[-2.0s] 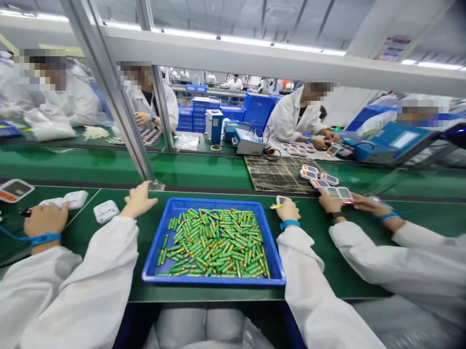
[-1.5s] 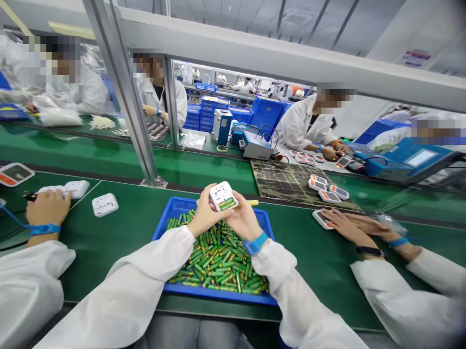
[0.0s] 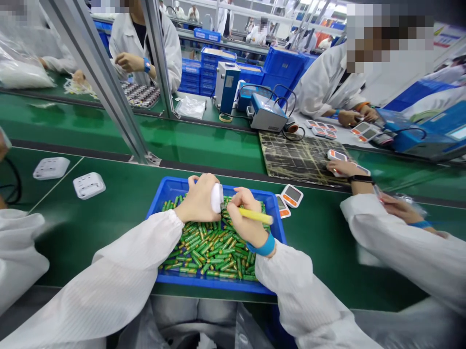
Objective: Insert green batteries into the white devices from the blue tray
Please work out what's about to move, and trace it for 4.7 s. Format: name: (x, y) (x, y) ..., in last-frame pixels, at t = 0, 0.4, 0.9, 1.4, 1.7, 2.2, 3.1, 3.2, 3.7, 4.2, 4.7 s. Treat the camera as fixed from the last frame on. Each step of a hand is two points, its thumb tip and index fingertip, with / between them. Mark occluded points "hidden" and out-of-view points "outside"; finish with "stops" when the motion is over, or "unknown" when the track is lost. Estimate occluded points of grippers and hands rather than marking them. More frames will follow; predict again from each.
yellow pry tool: (253, 215) (231, 212) (272, 200) (272, 200) (264, 200) (246, 199) (285, 219) (287, 226) (308, 230) (241, 198) (268, 189)
white square device: (217, 198) (222, 203) (212, 187) (213, 188) (213, 189) (216, 195) (124, 185) (115, 186) stops
white square device: (282, 207) (282, 207) (282, 207) (282, 207) (282, 207) (282, 207) (282, 207) (282, 207) (294, 218) (214, 186) (224, 201)
left hand: (219, 212)/(219, 190) (222, 210)/(223, 198) (216, 204)/(212, 177) (218, 206)/(214, 178) (218, 208)/(215, 179) (217, 209)/(222, 185) (136, 181)/(124, 164) (154, 179)/(148, 158) (226, 219)/(244, 210) (224, 206)/(203, 172) (225, 219)/(223, 186)
right hand: (229, 204)/(237, 210) (224, 206)/(223, 211) (246, 192)/(254, 198) (246, 191)/(256, 197) (240, 194)/(249, 198) (234, 195)/(246, 199) (277, 212)/(276, 210) (277, 221)/(278, 217) (292, 224)/(302, 224) (227, 187)/(215, 183) (264, 176)/(252, 180)

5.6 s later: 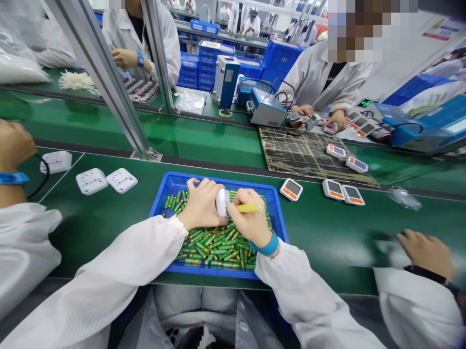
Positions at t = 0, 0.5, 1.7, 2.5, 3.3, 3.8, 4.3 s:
yellow pry tool: (247, 208) (272, 194) (249, 197) (278, 181) (289, 175) (275, 179) (256, 184)
white square device: (223, 202) (221, 195) (188, 168) (138, 166) (144, 170) stops
white square device: (291, 189) (291, 189) (291, 189) (271, 180) (275, 168) (228, 177) hidden
left hand: (226, 215)/(225, 193) (224, 210)/(218, 183) (195, 179)/(180, 155) (174, 176)/(169, 157) (189, 197)/(182, 180) (233, 197)/(217, 161) unknown
right hand: (232, 204)/(239, 210) (247, 193)/(256, 197) (247, 193)/(255, 196) (266, 184)/(270, 184) (271, 177)/(280, 177) (240, 169)/(228, 168) (253, 169)/(239, 177)

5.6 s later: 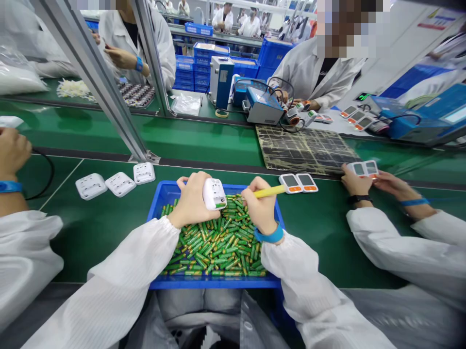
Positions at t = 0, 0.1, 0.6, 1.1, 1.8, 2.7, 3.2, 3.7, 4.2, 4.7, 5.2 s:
yellow pry tool: (266, 192) (271, 190) (267, 190) (248, 190) (255, 186) (245, 177) (266, 185) (274, 179) (268, 188) (247, 188) (271, 187)
white square device: (215, 194) (216, 194) (218, 193) (219, 197) hidden (155, 175) stops
white square device: (291, 182) (291, 182) (291, 182) (291, 182) (291, 182) (244, 179) (230, 186) (232, 188) (228, 189) (226, 195) (221, 185)
right hand: (243, 190)/(250, 196) (243, 190)/(253, 195) (242, 191)/(252, 196) (236, 189)/(247, 195) (243, 181)/(251, 187) (242, 180)/(244, 175) (240, 172)/(236, 171) (268, 161)/(256, 170) (236, 187)/(249, 191) (240, 191)/(245, 192) (244, 183)/(257, 188)

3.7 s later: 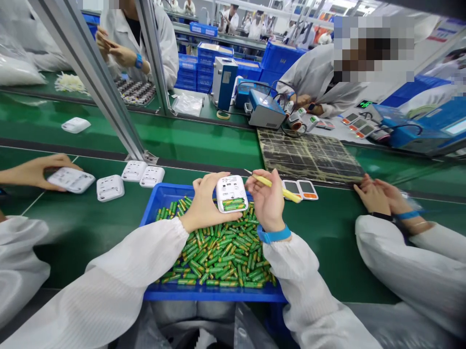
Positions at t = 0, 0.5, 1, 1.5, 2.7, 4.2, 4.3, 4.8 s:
yellow pry tool: (275, 187) (269, 197) (247, 195) (272, 196) (265, 191) (259, 184) (258, 180) (257, 169)
white square device: (232, 194) (227, 195) (225, 201) (220, 190) (216, 181) (141, 178) (136, 178) (124, 177)
white square device: (275, 187) (275, 187) (275, 187) (275, 187) (275, 187) hidden hidden (229, 168)
left hand: (240, 215)/(230, 177) (233, 209)/(227, 183) (225, 213)/(224, 191) (225, 206)/(220, 178) (218, 193)/(214, 171) (136, 180)/(143, 167) (130, 181)/(139, 168) (212, 177)/(204, 153)
right hand: (270, 168)/(257, 177) (235, 194)/(249, 199) (239, 198)/(244, 199) (244, 190)/(257, 196) (246, 188)/(259, 193) (261, 182)/(262, 180) (261, 180)/(262, 177) (234, 162)/(230, 164)

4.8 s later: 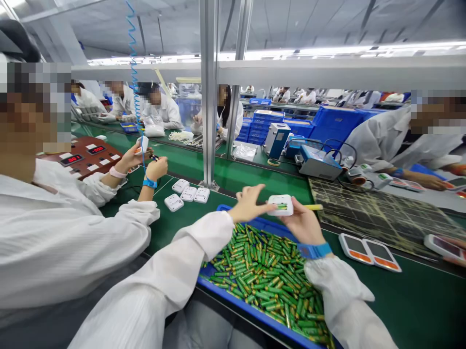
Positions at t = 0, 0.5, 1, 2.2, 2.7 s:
yellow pry tool: (312, 207) (302, 219) (322, 219) (277, 227) (319, 224)
white square device: (280, 205) (274, 217) (269, 213) (267, 218) (273, 217)
left hand: (270, 205)/(264, 187) (285, 238)/(271, 207) (275, 229)/(265, 204) (269, 230)/(270, 214) (275, 237)/(272, 210)
right hand: (289, 198)/(285, 199) (278, 205)/(271, 208) (294, 207)/(299, 211) (279, 224)/(276, 226) (291, 219)/(302, 226)

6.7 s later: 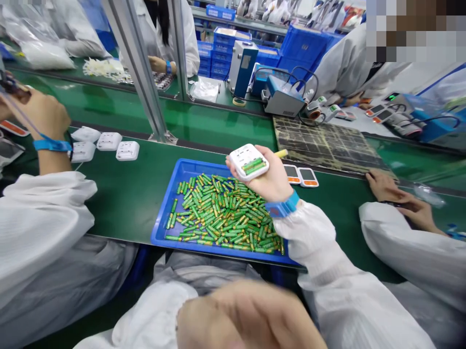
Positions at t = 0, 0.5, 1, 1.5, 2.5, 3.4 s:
yellow pry tool: (280, 154) (282, 204) (278, 217) (280, 229) (282, 217) (277, 210)
white square device: (249, 162) (247, 211) (232, 211) (230, 212) (225, 212) (169, 142)
right hand: (253, 144)/(246, 147) (263, 191)/(248, 197) (257, 212)/(269, 217) (244, 215)/(258, 225) (258, 209)/(269, 216) (269, 199)/(269, 208)

